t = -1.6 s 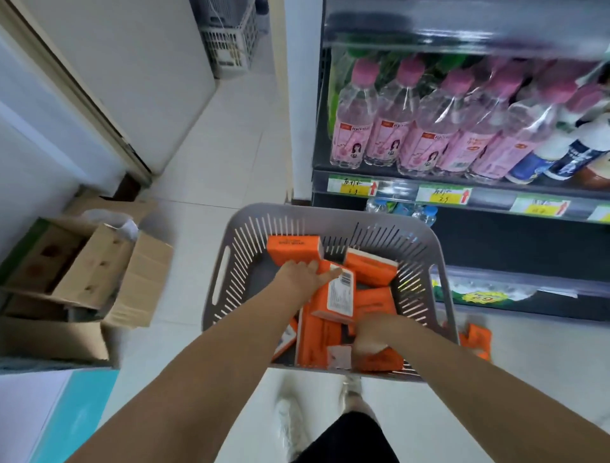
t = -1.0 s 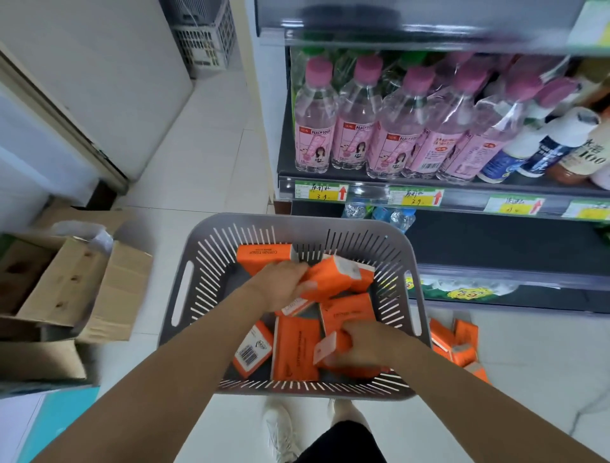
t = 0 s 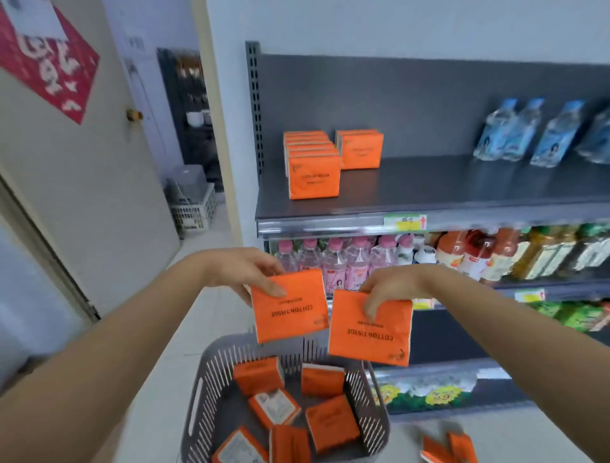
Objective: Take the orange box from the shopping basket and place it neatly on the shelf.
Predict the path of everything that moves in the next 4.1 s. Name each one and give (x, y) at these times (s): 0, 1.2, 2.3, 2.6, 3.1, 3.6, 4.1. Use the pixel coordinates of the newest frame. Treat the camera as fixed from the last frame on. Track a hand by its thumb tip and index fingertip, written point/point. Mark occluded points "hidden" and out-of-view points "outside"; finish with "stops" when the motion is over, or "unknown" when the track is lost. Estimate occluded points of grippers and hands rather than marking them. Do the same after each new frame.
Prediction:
orange tissue pack: (290, 305) (384, 165) (383, 149) (377, 146) (369, 141) stops
orange tissue pack: (371, 327) (444, 174) (410, 159) (385, 152) (372, 160) stops
left hand: (286, 294)/(289, 285) (399, 152)/(395, 128) (397, 154)/(393, 132) (389, 153)/(389, 133) (368, 151)/(363, 142) (363, 151)/(360, 137) (303, 192)/(288, 172)
right hand: (366, 321)/(364, 319) (447, 162)/(417, 152) (420, 152)/(416, 138) (403, 158)/(403, 145) (389, 159)/(383, 145) (391, 160)/(383, 130) (316, 205)/(312, 167)

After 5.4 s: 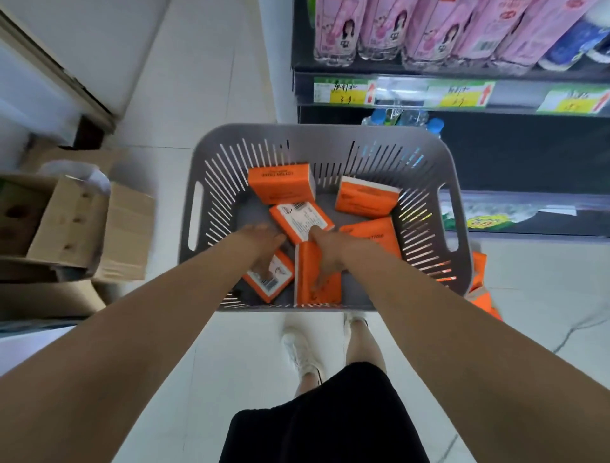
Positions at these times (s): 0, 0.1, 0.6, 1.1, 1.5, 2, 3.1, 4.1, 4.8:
orange tissue pack: (269, 275) (270, 276) (265, 262) outside hidden hidden hidden hidden hidden
orange tissue pack: (317, 274) (319, 276) (334, 263) hidden hidden hidden hidden outside outside
left hand: (269, 276)/(284, 240) (260, 272)/(280, 239) (262, 266)/(275, 242) outside unknown
right hand: (321, 286)/(314, 239) (322, 284)/(311, 234) (329, 270)/(325, 238) unknown

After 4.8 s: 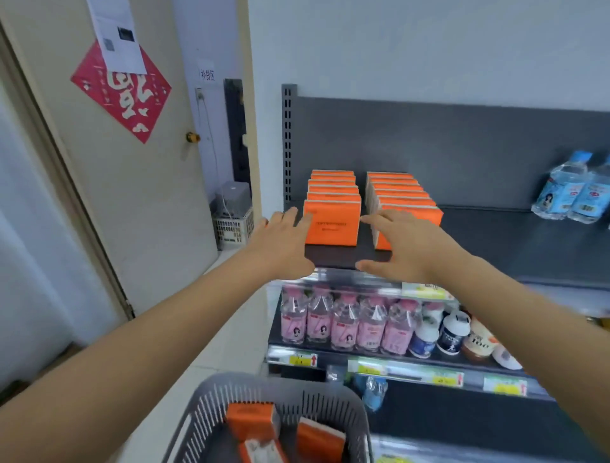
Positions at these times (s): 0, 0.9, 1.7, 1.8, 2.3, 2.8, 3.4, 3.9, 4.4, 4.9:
orange tissue pack: (253, 421) (253, 421) (236, 400) (240, 388) (356, 294) (483, 163) (468, 189) (460, 190) (448, 179) (452, 178)
orange tissue pack: (320, 440) (309, 440) (314, 420) (318, 407) (460, 312) (568, 239) (512, 216) (480, 208) (450, 203) (450, 201)
left hand: (309, 262)/(310, 208) (249, 437)/(258, 408) (239, 404)/(257, 370) (244, 386)/(277, 340) (355, 273)/(355, 245) (463, 160)/(451, 155) (454, 184)/(446, 167) (439, 188)/(437, 178) (426, 182)/(430, 178) (429, 171)/(437, 157)
right hand: (355, 263)/(361, 214) (309, 455)/(315, 427) (313, 425)/(316, 408) (319, 409)/(319, 393) (454, 293)/(461, 294) (564, 216)/(588, 217) (518, 203)/(527, 201) (491, 207)/(483, 187) (460, 200)/(460, 173) (460, 194)/(468, 168)

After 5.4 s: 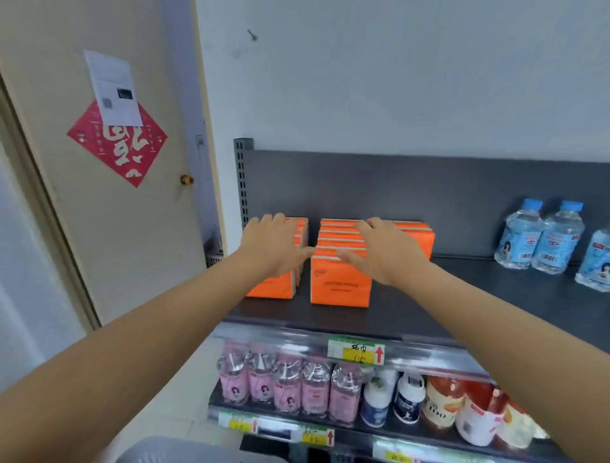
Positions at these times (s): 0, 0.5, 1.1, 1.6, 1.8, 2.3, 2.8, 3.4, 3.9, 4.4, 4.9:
orange tissue pack: outside outside outside outside outside outside (263, 368) (420, 244) (415, 252) (406, 238) (410, 241)
orange tissue pack: outside outside outside outside outside outside (349, 386) (516, 267) (448, 266) (410, 266) (408, 265)
left hand: (316, 245)/(290, 224) (188, 410)/(161, 355) outside outside outside outside/(164, 460) (303, 358)/(324, 313) (423, 233)/(421, 216) (398, 251)/(401, 232) (383, 242)/(395, 229) (381, 233)/(396, 221)
right hand: (336, 248)/(356, 225) (184, 445)/(211, 388) outside outside outside outside/(203, 418) (336, 410)/(320, 332) (498, 275)/(515, 251) (445, 276)/(441, 246) (403, 266)/(406, 226) (398, 265)/(409, 226)

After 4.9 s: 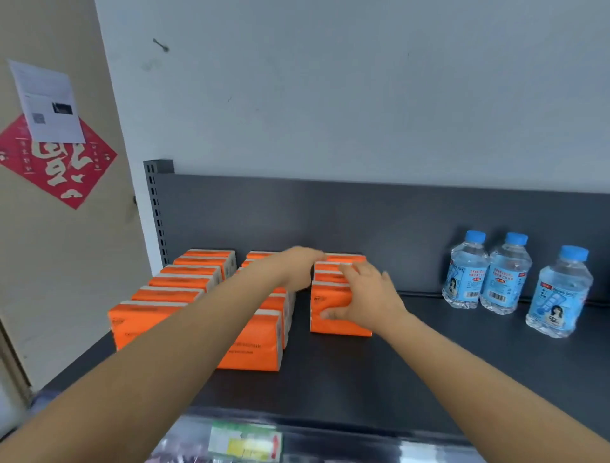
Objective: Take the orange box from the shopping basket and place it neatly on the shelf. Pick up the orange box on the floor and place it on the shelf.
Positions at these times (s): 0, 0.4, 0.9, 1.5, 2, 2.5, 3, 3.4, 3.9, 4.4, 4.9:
left hand: (302, 274)/(324, 258) (228, 309)/(239, 283) outside/(67, 416) unknown
right hand: (320, 313)/(339, 263) (216, 328)/(252, 268) outside/(60, 436) outside unknown

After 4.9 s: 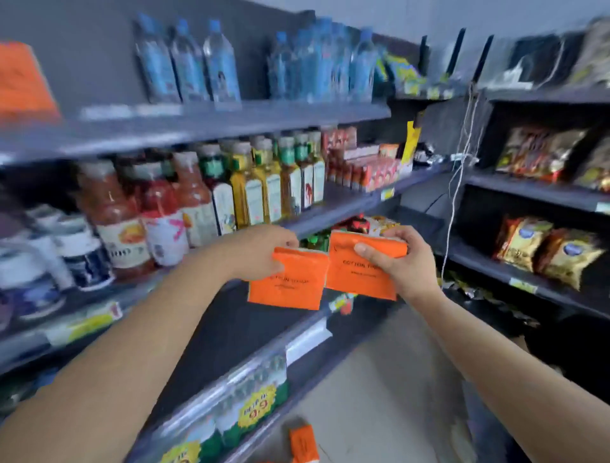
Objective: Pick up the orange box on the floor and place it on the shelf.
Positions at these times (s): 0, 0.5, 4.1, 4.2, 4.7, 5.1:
orange tissue pack: (288, 278) outside hidden hidden hidden hidden
orange tissue pack: (364, 264) outside hidden hidden hidden hidden
left hand: (281, 267)/(293, 249) outside unknown
right hand: (356, 249)/(379, 239) outside outside outside outside outside

